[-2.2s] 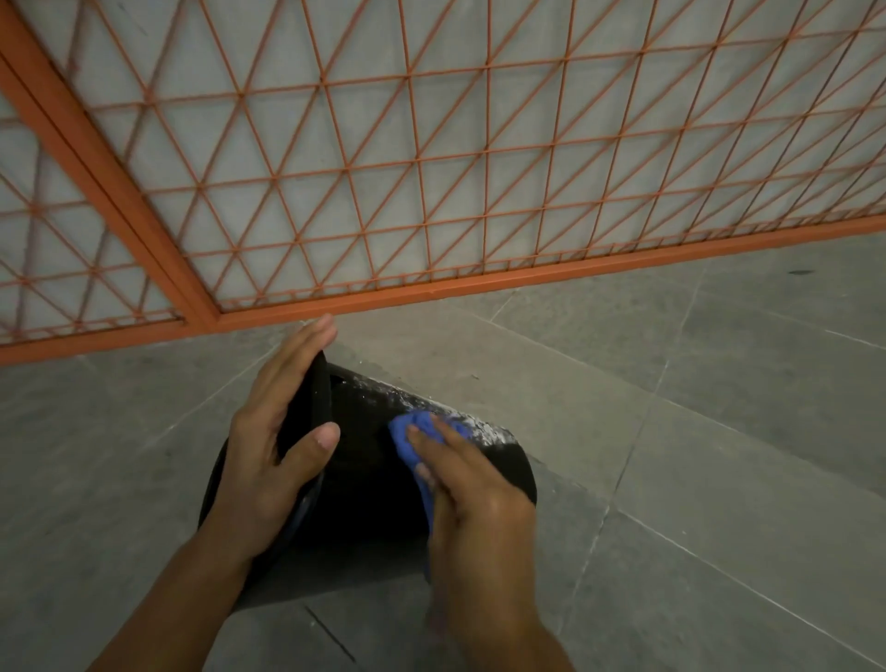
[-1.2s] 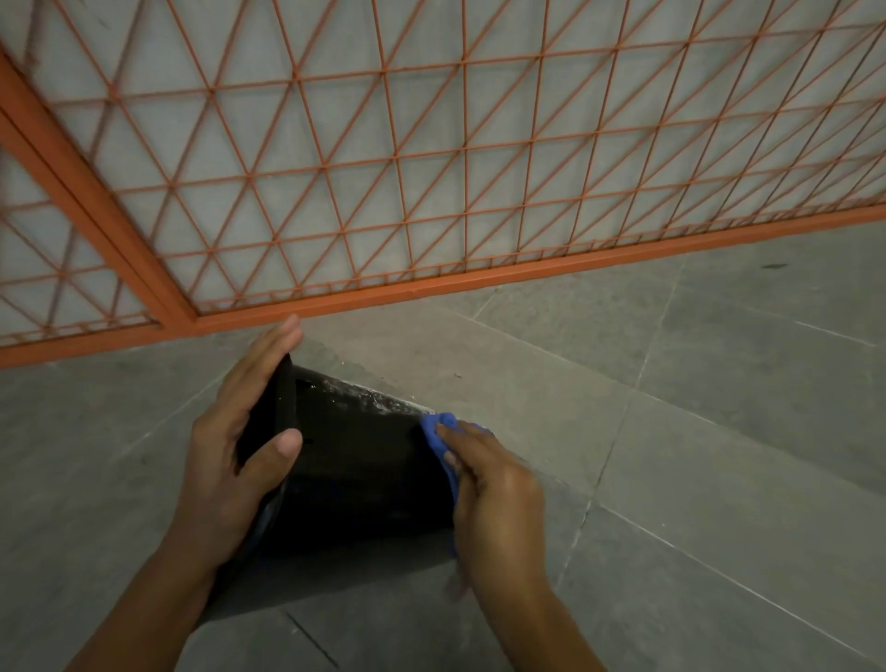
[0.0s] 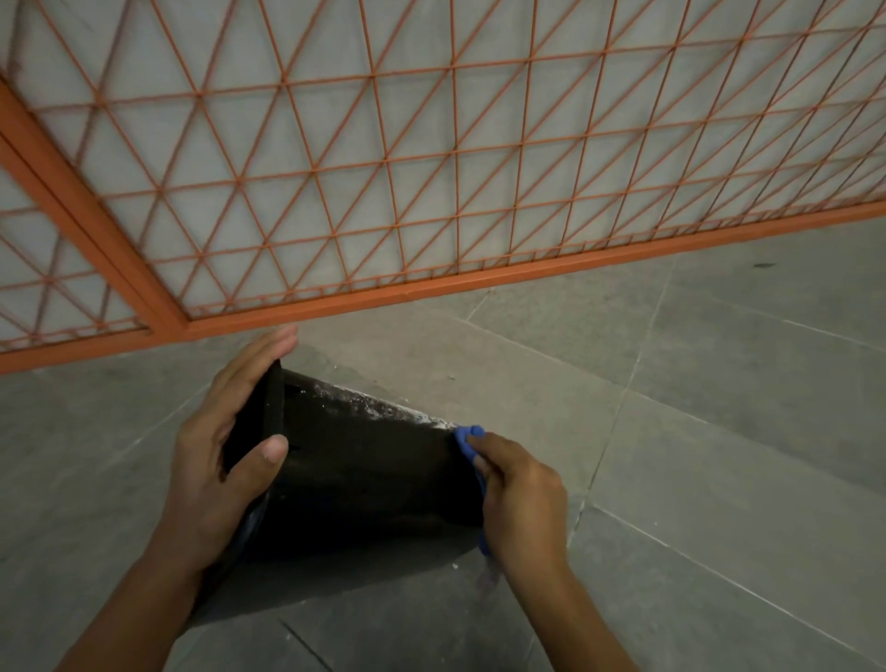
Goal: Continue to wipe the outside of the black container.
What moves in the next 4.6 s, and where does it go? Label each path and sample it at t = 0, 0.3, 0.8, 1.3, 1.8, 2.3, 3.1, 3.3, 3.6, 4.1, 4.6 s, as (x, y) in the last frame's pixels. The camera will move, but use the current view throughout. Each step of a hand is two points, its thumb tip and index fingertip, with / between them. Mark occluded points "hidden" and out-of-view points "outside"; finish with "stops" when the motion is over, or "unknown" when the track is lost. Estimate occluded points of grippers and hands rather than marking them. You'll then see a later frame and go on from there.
black plastic bin: (343, 488) (346, 490) (347, 495) (340, 499) (335, 517) (339, 516) (346, 509) (339, 508) (335, 506) (346, 495) (353, 492)
blue cloth: (471, 446) (498, 467) (371, 436) (373, 403) (363, 424) (379, 445) (384, 424) (362, 421) (370, 417) (408, 448) (419, 427)
left hand: (296, 415)/(300, 335) (292, 417)/(297, 333) (341, 419)/(317, 320) (327, 436)/(323, 337) (347, 447)/(340, 341) (349, 454)/(343, 347) (340, 441)/(334, 344) (331, 437)/(325, 343) (335, 435)/(322, 338) (356, 428)/(338, 328) (365, 454)/(329, 334)
right hand: (477, 453)/(465, 431) (496, 446)/(487, 421) (346, 494)/(336, 426) (387, 434)/(356, 377) (352, 481)/(347, 411) (363, 474)/(357, 433) (384, 470)/(383, 415) (377, 459)/(368, 414) (387, 453)/(376, 413) (393, 487)/(401, 426) (425, 454)/(422, 412)

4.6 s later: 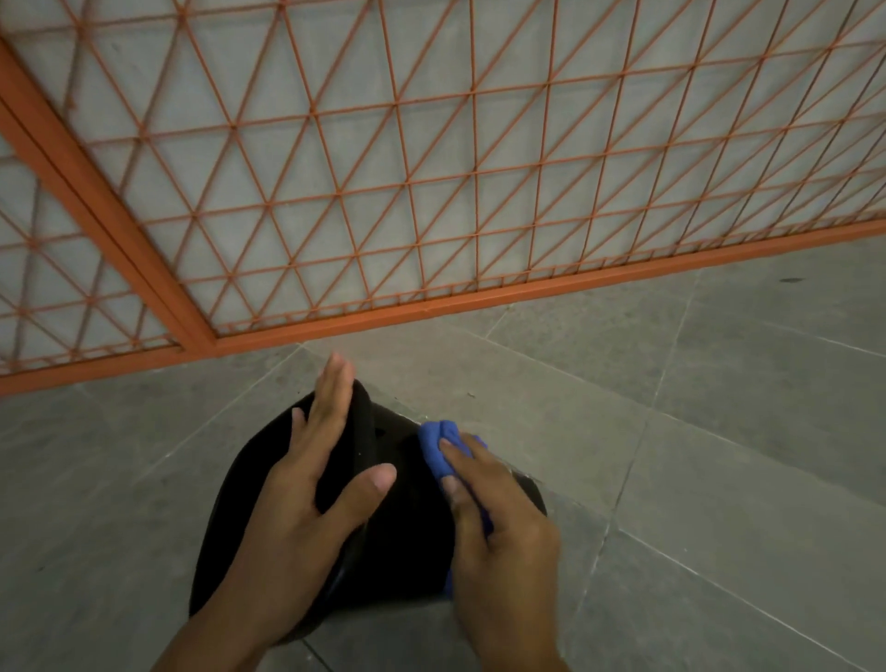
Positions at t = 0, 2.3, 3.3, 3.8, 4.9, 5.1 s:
black plastic bin: (381, 515) (357, 512) (373, 525) (378, 525) (397, 548) (403, 542)
blue cloth: (443, 449) (413, 437) (535, 511) (532, 536) (545, 628) (521, 640)
left hand: (393, 478)/(357, 358) (327, 455)/(309, 352) (300, 488)/(306, 362) (350, 449)/(323, 363) (423, 487)/(393, 381) (450, 473)/(418, 370)
right hand: (449, 476)/(445, 434) (429, 462)/(420, 423) (542, 475)/(523, 466) (542, 518)/(543, 486) (559, 603)/(564, 576) (528, 627)/(549, 588)

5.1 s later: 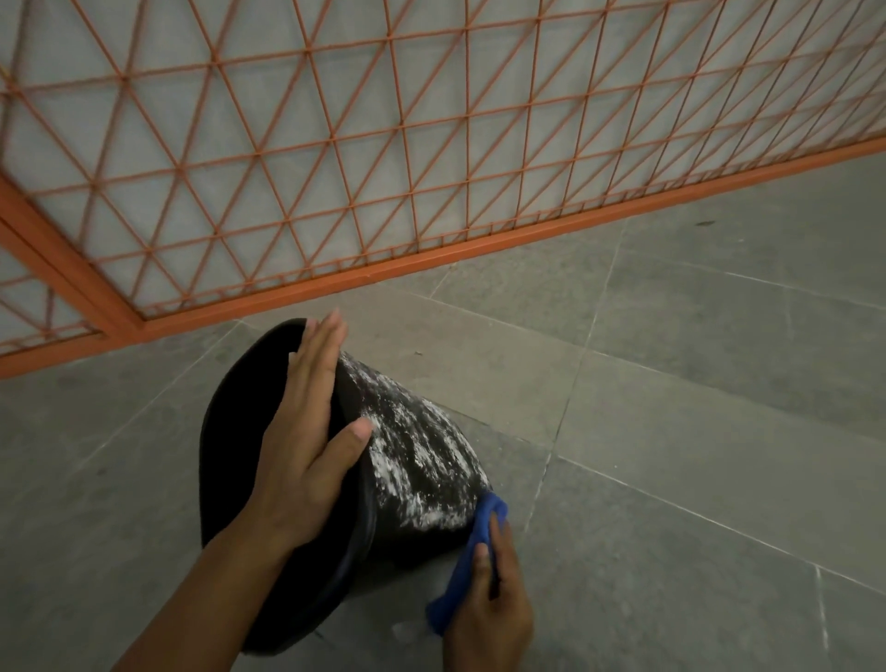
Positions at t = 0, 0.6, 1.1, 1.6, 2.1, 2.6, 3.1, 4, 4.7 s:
black plastic bin: (349, 482) (345, 460) (350, 447) (359, 445) (364, 442) (362, 440) (368, 442) (357, 447) (364, 435)
blue cloth: (471, 557) (395, 482) (395, 477) (401, 451) (401, 422) (399, 479) (419, 457) (426, 434) (398, 434)
left hand: (381, 404)/(346, 316) (346, 390)/(324, 312) (356, 375)/(344, 306) (372, 369)/(359, 302) (378, 361)/(372, 299) (375, 364)/(369, 303) (388, 364)/(382, 300) (370, 346)/(365, 298) (370, 338)/(352, 274)
right hand: (477, 545)/(493, 509) (383, 524)/(388, 469) (381, 516)/(385, 454) (399, 474)/(384, 428) (411, 445)/(393, 401) (378, 526)/(386, 461) (417, 497)/(406, 441) (437, 454)/(421, 412) (402, 474)/(386, 422)

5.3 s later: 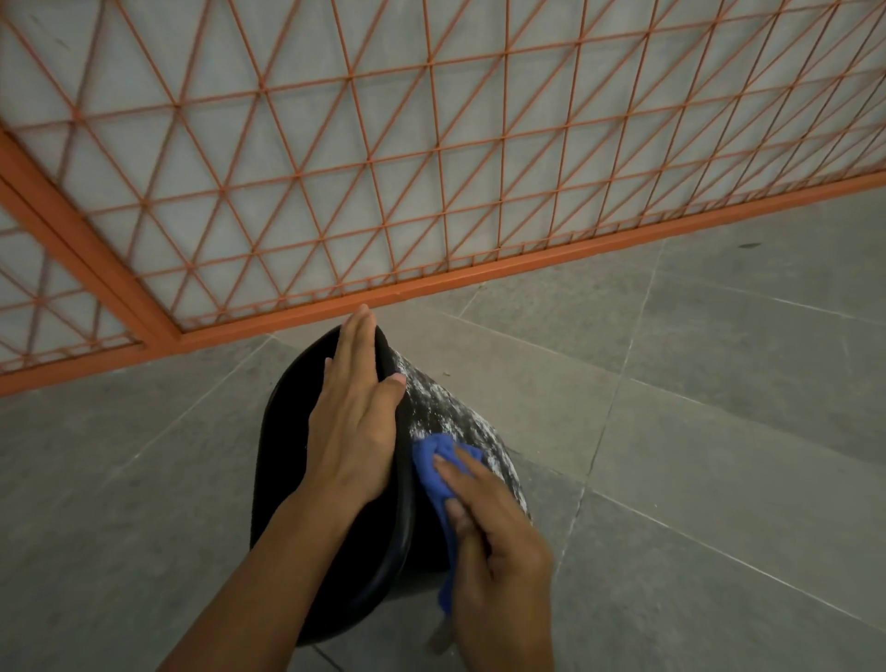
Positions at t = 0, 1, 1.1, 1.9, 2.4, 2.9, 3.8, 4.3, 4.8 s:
blue cloth: (440, 466) (475, 512) (462, 502) (498, 497) (495, 510) (517, 494) (516, 515) (513, 505) (468, 504)
left hand: (392, 377)/(371, 301) (387, 376)/(373, 304) (384, 376)/(370, 305) (382, 375)/(365, 310) (378, 375)/(364, 312) (375, 377)/(361, 313) (364, 382)/(355, 318) stops
right hand: (446, 511)/(429, 458) (455, 547)/(467, 497) (453, 540)/(460, 487) (501, 518)/(501, 481) (491, 536)/(499, 496) (526, 504)/(519, 477) (527, 527)/(520, 496) (522, 515)/(512, 488) (461, 538)/(467, 488)

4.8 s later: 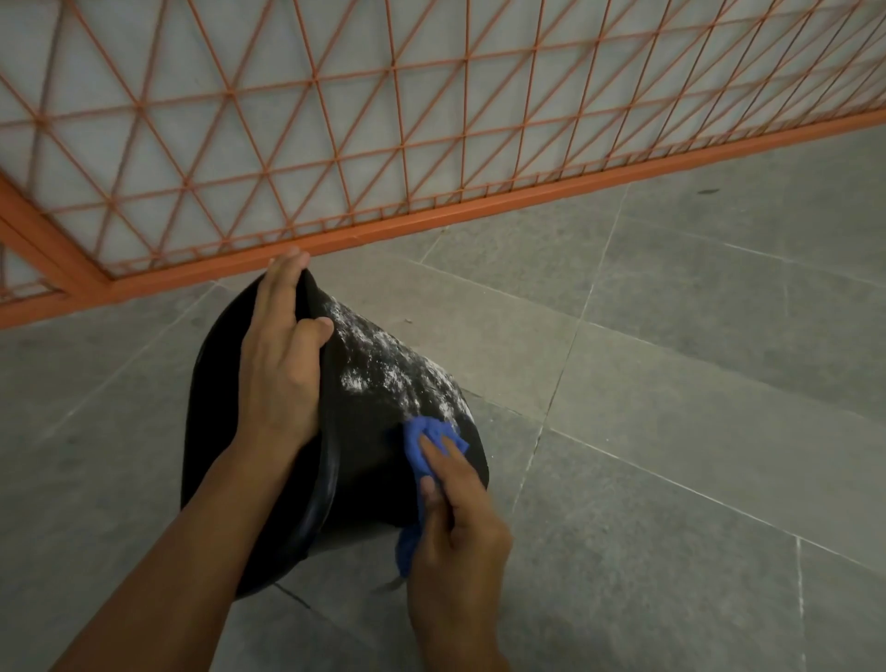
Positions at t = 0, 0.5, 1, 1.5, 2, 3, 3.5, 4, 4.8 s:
blue cloth: (428, 443) (435, 411) (436, 430) (434, 419) (376, 417) (403, 392) (393, 356) (399, 387) (384, 363)
left hand: (318, 321)/(306, 254) (309, 328)/(296, 256) (304, 334)/(293, 260) (318, 331)/(297, 258) (316, 337)/(298, 261) (361, 320)/(345, 245) (355, 318)/(339, 244) (357, 324)/(348, 245) (338, 332)/(339, 251)
right hand: (420, 476)/(427, 428) (448, 427)/(433, 393) (442, 450)/(428, 417) (441, 440)/(430, 406) (384, 450)/(369, 400) (406, 420)/(392, 361) (409, 390)/(383, 353) (389, 438)/(381, 372) (376, 405)/(358, 364)

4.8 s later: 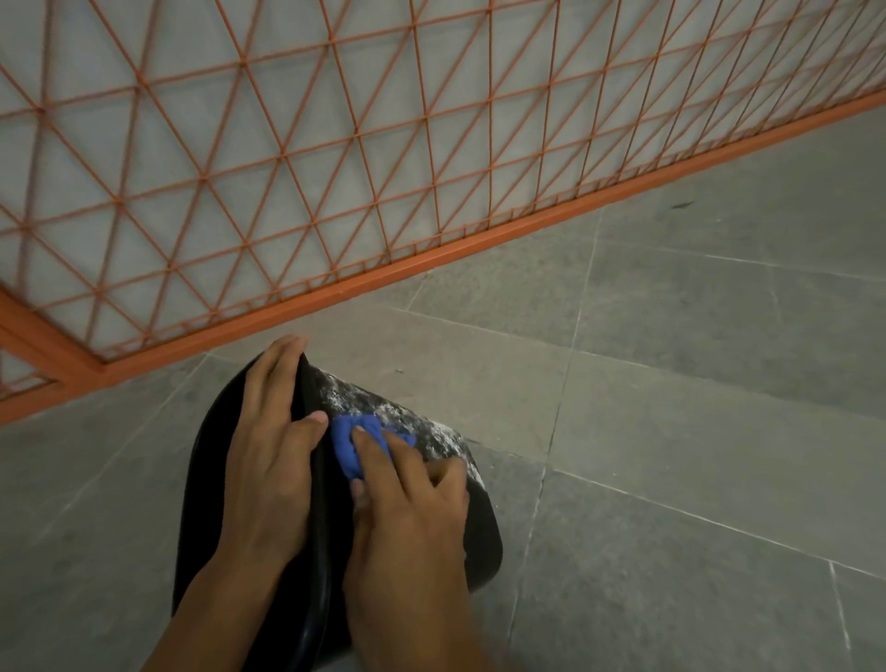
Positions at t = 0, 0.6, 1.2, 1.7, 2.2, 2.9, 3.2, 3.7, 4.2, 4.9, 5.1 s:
blue cloth: (360, 439) (350, 476) (366, 468) (366, 435) (384, 470) (417, 471) (439, 468) (444, 454) (463, 450) (386, 450) (374, 426)
left hand: (312, 412)/(306, 330) (309, 416)/(298, 329) (315, 414)/(298, 324) (313, 411)/(295, 326) (312, 417)/(297, 331) (315, 415)/(304, 327) (313, 416)/(304, 330) (304, 417)/(290, 332) (301, 415)/(287, 330) (334, 405)/(324, 321) (322, 413)/(312, 328)
right hand: (353, 487)/(335, 442) (354, 503)/(333, 458) (377, 507)/(350, 436) (389, 471)/(355, 431) (397, 498)/(366, 450) (423, 488)/(397, 454) (446, 485)/(424, 450) (460, 466)/(439, 440) (473, 456)/(456, 430) (394, 487)/(372, 429) (392, 448)/(370, 399)

